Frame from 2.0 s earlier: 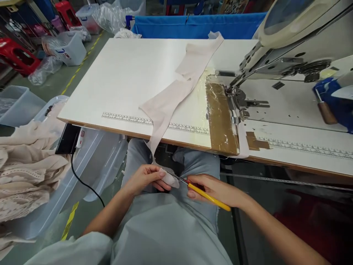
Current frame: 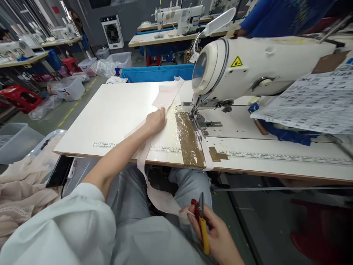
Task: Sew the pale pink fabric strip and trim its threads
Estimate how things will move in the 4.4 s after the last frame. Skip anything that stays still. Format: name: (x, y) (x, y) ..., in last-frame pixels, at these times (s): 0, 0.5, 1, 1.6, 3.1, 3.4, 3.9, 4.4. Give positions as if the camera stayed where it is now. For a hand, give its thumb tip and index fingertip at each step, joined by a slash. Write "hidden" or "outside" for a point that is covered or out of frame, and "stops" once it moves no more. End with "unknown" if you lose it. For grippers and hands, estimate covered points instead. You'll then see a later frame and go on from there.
yellow and red handled scissors: (202, 221) outside (247, 241) (177, 208) (176, 213) (182, 196) (146, 167) (151, 157)
pale pink fabric strip: (145, 153) (207, 227) (181, 207) (157, 202) hidden (180, 213) stops
pale pink fabric strip: hidden (143, 133) (149, 138) (150, 140) (153, 136) (152, 144) (144, 137) (147, 139)
left hand: (164, 118)/(164, 115) (132, 153)/(132, 157) (151, 191)/(152, 196) (150, 192)/(150, 199) (150, 175)/(148, 173) (148, 182)/(149, 187) (123, 183)/(125, 190) (113, 179)/(117, 183)
right hand: (189, 213)/(190, 216) (294, 258)/(292, 263) unknown

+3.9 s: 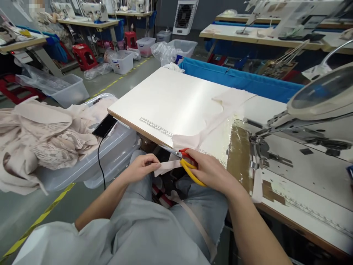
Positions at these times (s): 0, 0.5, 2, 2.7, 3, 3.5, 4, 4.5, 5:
yellow and red handled scissors: (186, 162) (197, 156) (206, 154) (204, 154) (218, 177) (210, 202) (199, 191) (236, 196) (244, 205)
pale pink fabric strip: (201, 134) (204, 138) (212, 133) (208, 135) (183, 119) (179, 119) (180, 121) (177, 126) (178, 126)
left hand: (163, 164)/(159, 170) (155, 155)/(153, 161) (159, 155)/(155, 161) (155, 155)/(151, 160) (116, 166)/(117, 164) (189, 182)/(189, 189) (187, 182)/(181, 191) (170, 173)/(160, 173) (165, 169)/(163, 166)
right hand: (186, 164)/(186, 164) (188, 158)/(197, 160) (192, 157)/(197, 156) (194, 156)/(194, 152) (205, 167)/(202, 166) (192, 192)/(194, 186) (183, 184)/(187, 182) (219, 183)/(214, 186) (228, 191)/(226, 192)

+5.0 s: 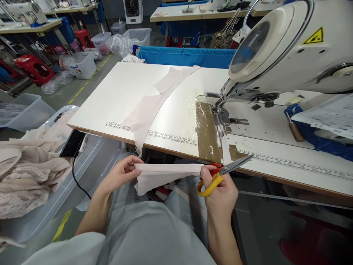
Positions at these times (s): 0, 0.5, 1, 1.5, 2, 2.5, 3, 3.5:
yellow and red handled scissors: (217, 175) (217, 180) (205, 180) (198, 183) (178, 185) (182, 195) (179, 194) (175, 195)
left hand: (142, 169)/(142, 165) (139, 169)/(141, 161) (131, 169)/(138, 157) (131, 170)/(137, 162) (160, 175)/(156, 182) (157, 173)/(155, 180) (158, 173)/(154, 179) (158, 177)/(153, 183)
right hand: (202, 167)/(202, 168) (203, 169)/(205, 170) (190, 172)/(194, 172) (182, 175)/(185, 175) (165, 186)/(170, 186) (169, 197)/(181, 202) (168, 193)/(182, 195) (166, 194)/(179, 196)

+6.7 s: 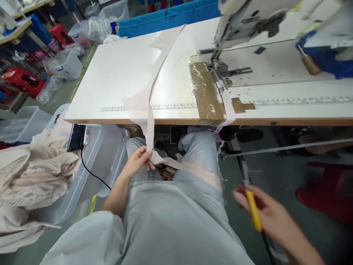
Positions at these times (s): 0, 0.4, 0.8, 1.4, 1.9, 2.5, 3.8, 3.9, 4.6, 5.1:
yellow and red handled scissors: hidden (183, 164) (175, 161) (173, 161) (179, 167) (217, 158) (192, 164) (192, 164) (188, 166) (186, 165)
pale pink fabric strip: (190, 169) (166, 159) (162, 162) (159, 164) (177, 153) stops
pale pink fabric strip: (142, 99) (145, 103) (147, 103) (146, 104) (148, 98) (133, 97) stops
left hand: (154, 151)/(153, 153) (150, 153)/(153, 159) (151, 152)/(153, 159) (152, 153)/(153, 160) (146, 134)/(144, 129) (131, 161)/(132, 159) (163, 147)/(164, 157) (163, 148)/(163, 158) (164, 149)/(163, 159) (168, 150)/(164, 161)

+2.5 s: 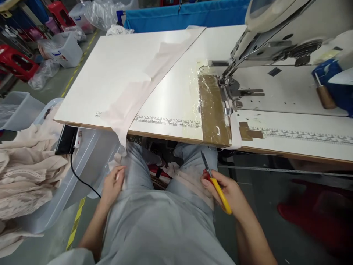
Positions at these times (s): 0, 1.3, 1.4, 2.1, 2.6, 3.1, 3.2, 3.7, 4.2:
yellow and red handled scissors: (215, 183) (187, 186) (187, 186) (183, 185) (181, 184) (186, 168) (197, 167) (220, 170) (221, 171)
pale pink fabric strip: (132, 102) (132, 106) (132, 106) (133, 105) (132, 104) (130, 108) stops
left hand: (123, 171)/(125, 168) (160, 166)/(159, 174) (159, 166)/(158, 174) (160, 168)/(158, 176) (164, 170)/(159, 179) (165, 168)/(163, 173) (155, 170)/(153, 170) (132, 166)/(129, 167) (131, 168)/(129, 167)
right hand: (198, 179)/(205, 186) (173, 187)/(189, 188) (173, 187)/(189, 188) (172, 185)/(184, 188) (171, 185)/(183, 189) (172, 168)/(175, 169) (180, 165)/(183, 166) (201, 164)/(203, 166) (202, 164)/(206, 166)

